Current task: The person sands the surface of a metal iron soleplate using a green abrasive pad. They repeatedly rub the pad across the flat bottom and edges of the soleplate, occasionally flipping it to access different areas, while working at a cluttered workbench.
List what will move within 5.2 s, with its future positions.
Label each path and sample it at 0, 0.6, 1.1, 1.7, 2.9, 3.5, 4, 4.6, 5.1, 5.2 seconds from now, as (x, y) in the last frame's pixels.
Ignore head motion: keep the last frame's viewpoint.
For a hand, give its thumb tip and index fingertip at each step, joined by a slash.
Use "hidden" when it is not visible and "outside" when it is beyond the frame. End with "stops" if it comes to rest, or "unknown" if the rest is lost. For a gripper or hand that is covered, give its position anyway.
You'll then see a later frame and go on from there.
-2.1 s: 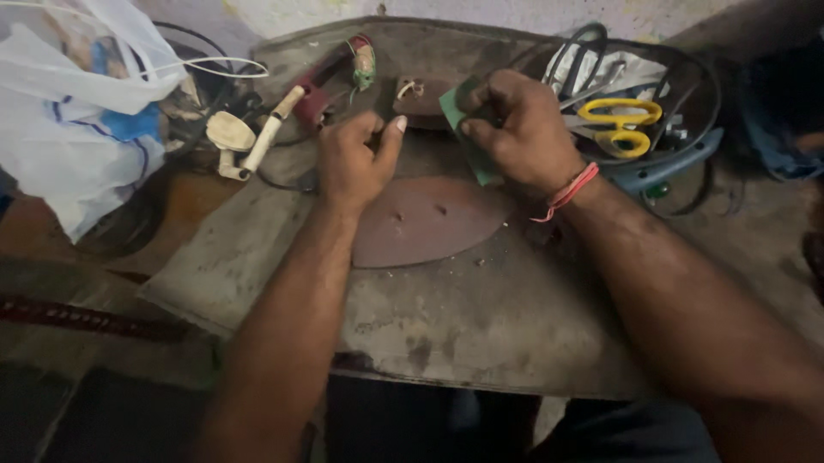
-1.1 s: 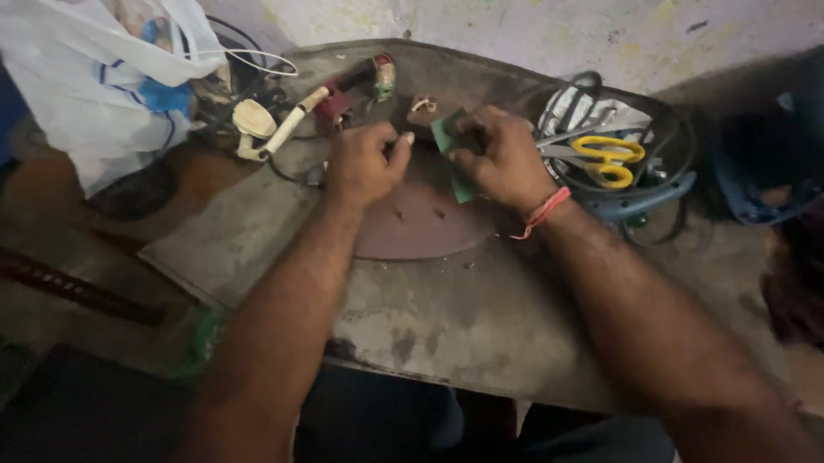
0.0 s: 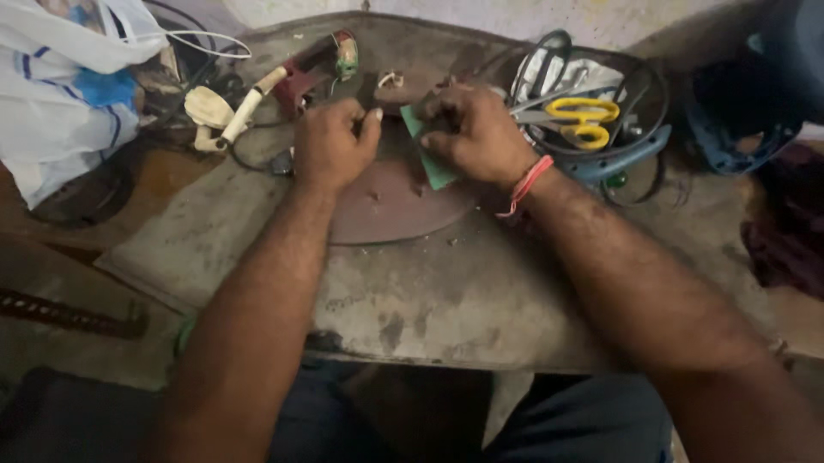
green abrasive pad: (426, 148) (433, 156) (427, 159) (451, 153) hidden hidden hidden hidden hidden hidden
flat rusty iron soleplate: (397, 201) (397, 201) (397, 201) (404, 201) (410, 147) (402, 143) stops
left hand: (378, 114)/(361, 126) (381, 117)/(362, 129) (382, 121)/(363, 132) (402, 264)/(407, 160) (409, 199)/(400, 103) (407, 198)/(396, 98) (406, 197)/(392, 96) stops
right hand: (431, 144)/(428, 115) (437, 150)/(432, 123) (431, 150)/(425, 128) (456, 139)/(448, 124) (443, 152)/(449, 139) (442, 149)/(447, 130) (432, 137)/(442, 124) (444, 152)/(449, 141) (442, 143)/(447, 134) (432, 130)/(439, 116)

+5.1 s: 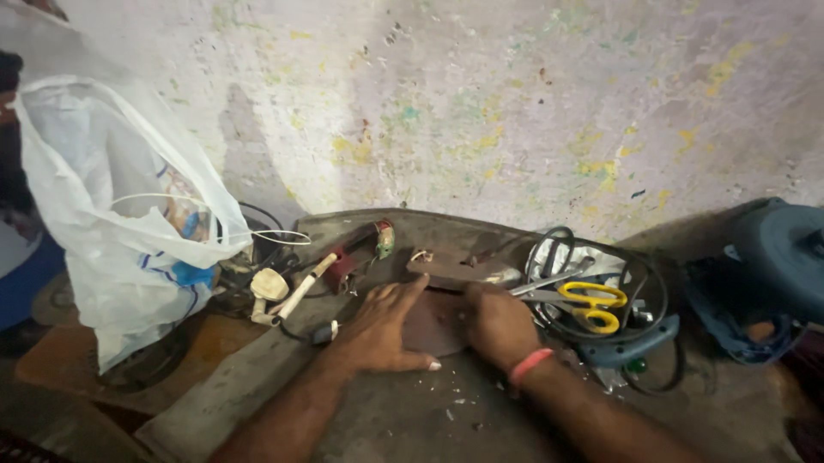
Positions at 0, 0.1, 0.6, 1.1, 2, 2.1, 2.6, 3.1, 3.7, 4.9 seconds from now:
iron pressure plate with tan heating element: (458, 270) (458, 270) (458, 270) (458, 270) (458, 270) (458, 270) (460, 270) (439, 223) (374, 212) (363, 225)
left hand: (433, 367)/(421, 276) (434, 367)/(421, 277) (434, 368)/(418, 275) (432, 369)/(418, 274) (435, 324)/(419, 260) (431, 323)/(418, 265) (442, 293)/(441, 261) (411, 222)/(408, 212) (358, 193)/(350, 188) (444, 374)/(431, 278)
right hand: (466, 316)/(470, 307) (457, 304)/(462, 292) (455, 305)/(464, 296) (456, 309)/(455, 297) (463, 326)/(464, 312) (466, 320)/(473, 309) (465, 321)/(472, 307) (466, 320)/(473, 309) (464, 318)/(469, 305) (477, 308)/(488, 300)

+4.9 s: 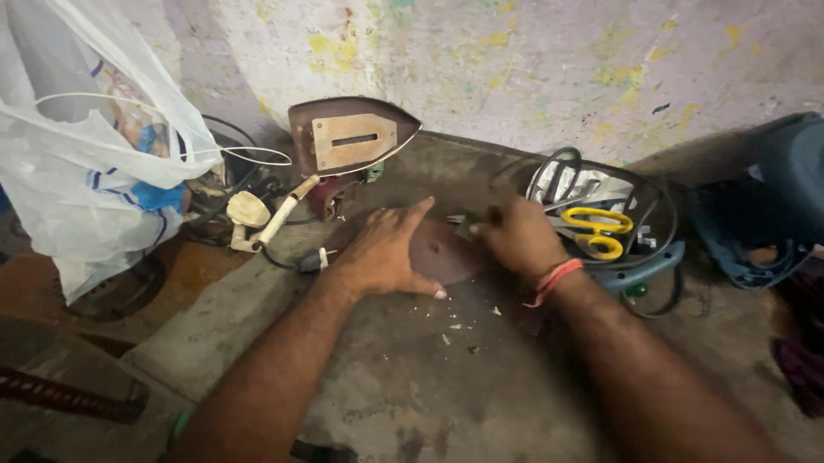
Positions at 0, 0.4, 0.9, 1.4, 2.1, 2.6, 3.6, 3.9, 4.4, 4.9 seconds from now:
green abrasive pad: (469, 229) (463, 251) (458, 252) (453, 253) hidden hidden hidden (451, 256) hidden hidden
flat rusty iron soleplate: (431, 253) (434, 270) (427, 271) (426, 273) (426, 278) (427, 275) (425, 273) (426, 271) (421, 279) (421, 278)
left hand: (438, 296)/(427, 196) (427, 269)/(424, 194) (393, 218)/(393, 201) (393, 221)/(396, 196) (389, 215)/(390, 192) (389, 214)/(389, 192) (392, 217)/(394, 195) stops
right hand: (475, 230)/(486, 221) (463, 258)/(472, 243) (442, 248)/(442, 230) (450, 254)/(450, 235) (412, 229)/(413, 217) (414, 232)/(412, 216) (424, 239)/(425, 222) (448, 256)/(452, 238) (439, 261)/(437, 248) (428, 249)/(429, 236)

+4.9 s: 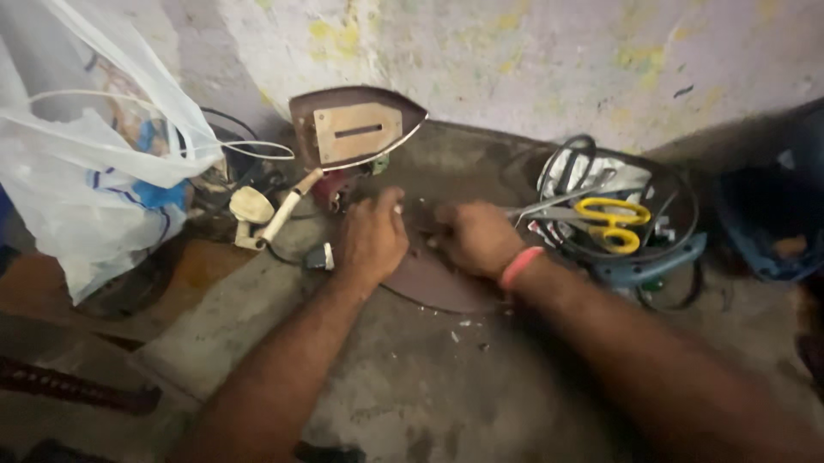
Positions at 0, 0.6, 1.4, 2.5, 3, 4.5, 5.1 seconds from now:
right hand: (439, 242)/(440, 229) (457, 258)/(456, 237) (428, 224)/(427, 205) (424, 223)/(427, 208) (424, 220)/(427, 206) (447, 234)/(459, 225) (427, 220)/(435, 212)

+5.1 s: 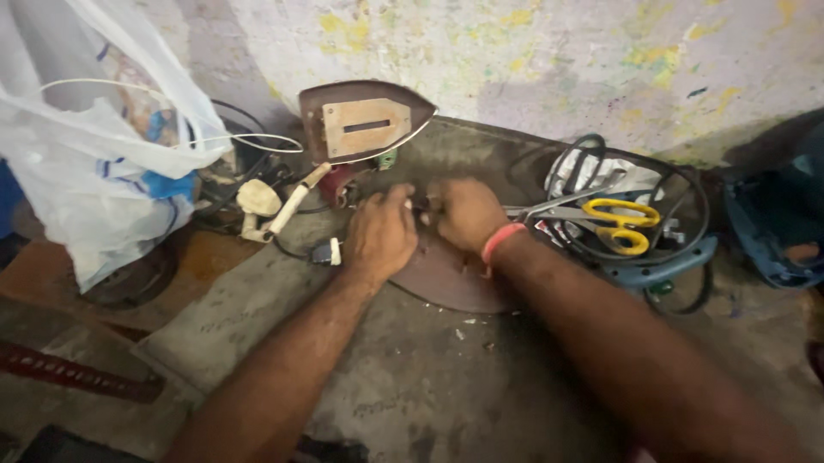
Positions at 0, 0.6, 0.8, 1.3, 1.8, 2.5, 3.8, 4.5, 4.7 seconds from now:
green abrasive pad: hidden hidden (456, 184) (458, 208) (434, 223) (404, 241) (407, 217) (395, 260) (406, 222)
flat rusty iron soleplate: (442, 269) (441, 271) (439, 264) (458, 279) (438, 267) stops
left hand: (406, 207)/(408, 188) (402, 207)/(404, 187) (408, 199)/(404, 174) (467, 252)/(448, 194) (388, 217)/(393, 193) (403, 291)/(403, 244) (440, 316)/(409, 221) (426, 376)/(397, 266) (437, 318)/(407, 226)
right hand: (431, 218)/(439, 210) (418, 217)/(420, 207) (465, 186)/(470, 189) (468, 200)/(472, 201) (449, 234)/(453, 211) (441, 300)/(429, 213) (437, 313)/(443, 205) stops

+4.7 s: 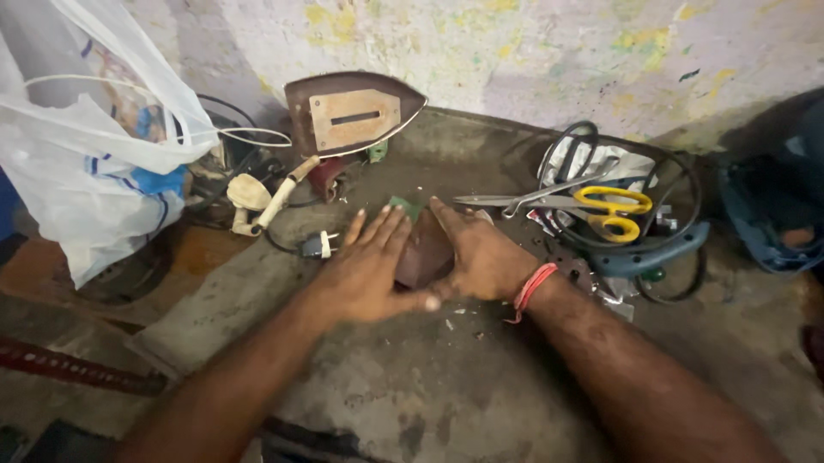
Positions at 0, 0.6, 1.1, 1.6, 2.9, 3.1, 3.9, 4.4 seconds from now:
green abrasive pad: (399, 213) (404, 206) (401, 213) (399, 223) (406, 212) (397, 251) (408, 215) (393, 231)
left hand: (431, 309)/(400, 218) (435, 302)/(403, 206) (430, 324)/(399, 217) (428, 338)/(400, 233) (435, 327)/(404, 216) (426, 387)/(395, 260) (440, 312)/(408, 215) (365, 195)/(365, 186)

